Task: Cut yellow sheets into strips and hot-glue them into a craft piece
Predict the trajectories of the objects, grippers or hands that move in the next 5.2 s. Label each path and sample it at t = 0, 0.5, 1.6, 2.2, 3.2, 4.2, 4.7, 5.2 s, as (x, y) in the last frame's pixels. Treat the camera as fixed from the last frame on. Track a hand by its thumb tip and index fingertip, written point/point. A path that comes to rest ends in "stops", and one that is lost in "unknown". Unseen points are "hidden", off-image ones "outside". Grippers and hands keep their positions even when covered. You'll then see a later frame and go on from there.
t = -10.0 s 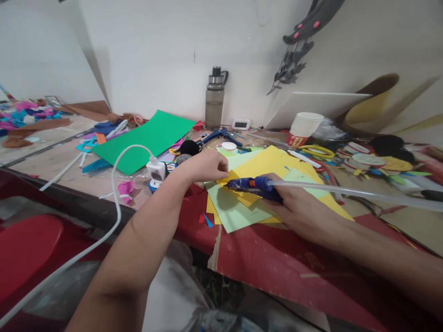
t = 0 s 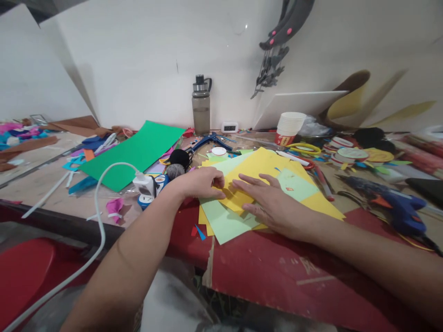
folded yellow paper piece: (248, 179) (248, 180) (247, 179) (243, 183) (231, 137) (201, 112) (201, 109) (206, 100)
light green paper sheet: (234, 219) (234, 219) (234, 219) (234, 219) (237, 201) (250, 198) (255, 210) (260, 224)
left hand: (223, 196)/(222, 189) (223, 200)/(222, 189) (242, 193)/(238, 174) (240, 179)/(235, 170) (225, 144)/(224, 140) (197, 120)/(199, 115) (198, 118)/(199, 114) (203, 113)/(202, 109)
right hand: (240, 206)/(230, 186) (243, 211)/(228, 187) (260, 176)/(255, 162) (259, 177)/(257, 168) (253, 203)/(240, 195) (297, 183)/(285, 175) unknown

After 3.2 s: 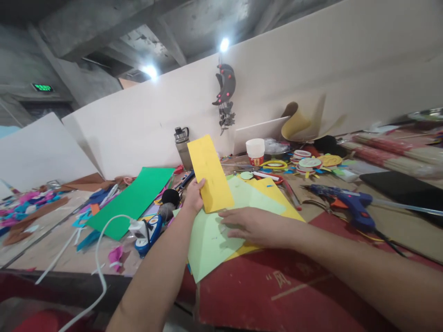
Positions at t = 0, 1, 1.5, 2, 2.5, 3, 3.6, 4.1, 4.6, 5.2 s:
folded yellow paper piece: (210, 173) (181, 161) (180, 160) (180, 155) (227, 183) (211, 169) (214, 178) (215, 178) (215, 177) (211, 168)
light green paper sheet: (227, 229) (238, 223) (243, 235) (248, 249) (246, 261) (238, 229) (244, 212) (220, 206) (229, 209) (240, 232)
large yellow paper sheet: (271, 194) (271, 194) (271, 194) (271, 194) (271, 194) (271, 194) (248, 241) (242, 224) (245, 224) (252, 293)
left hand: (206, 180)/(206, 177) (179, 168)/(180, 163) (178, 167)/(180, 162) (180, 165)/(179, 161) (221, 185)/(223, 182) (207, 177)/(209, 173) (210, 184)/(212, 180) (214, 187)/(215, 184) (213, 186)/(215, 182) (208, 179)/(209, 175)
right hand: (228, 231)/(222, 225) (264, 204)/(257, 198) unknown

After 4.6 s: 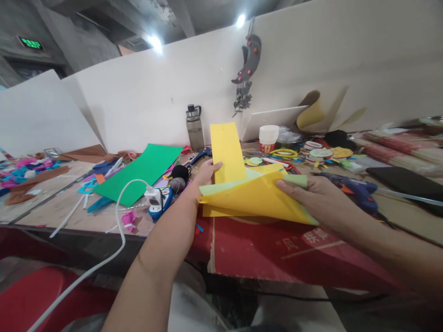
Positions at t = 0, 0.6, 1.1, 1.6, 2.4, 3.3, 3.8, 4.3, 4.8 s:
folded yellow paper piece: (227, 155) (227, 144) (209, 135) (221, 140) (232, 146) (250, 174) (247, 184) (238, 185) (240, 185)
light green paper sheet: (246, 181) (255, 201) (262, 190) (265, 192) stops
large yellow paper sheet: (256, 198) (261, 252) (288, 205) stops
left hand: (225, 164)/(226, 160) (223, 154)/(223, 151) (209, 147)/(208, 144) (216, 149)/(216, 145) (242, 157)/(236, 150) (249, 159)/(248, 164) (251, 162)/(251, 166) (243, 169)/(244, 173) (242, 169)/(242, 173)
right hand: (271, 184)/(269, 191) (258, 231)/(249, 238) (219, 241)/(218, 209) (234, 193)/(238, 199) (247, 173)/(242, 172) (255, 163)/(249, 162) (255, 162)/(250, 162) (258, 157)/(256, 164) (264, 154)/(263, 164)

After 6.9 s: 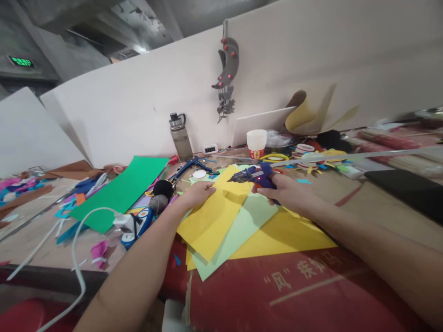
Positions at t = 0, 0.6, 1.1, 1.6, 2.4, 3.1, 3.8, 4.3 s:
folded yellow paper piece: (217, 210) (216, 211) (215, 205) (225, 203) (226, 201) (224, 201) (221, 196) (221, 197)
left hand: (218, 189)/(220, 193) (216, 188)/(219, 194) (216, 186)/(219, 187) (220, 182)/(228, 182) (220, 181)/(227, 180) (219, 179)/(226, 178) (217, 176)/(222, 176) (221, 181)/(224, 178)

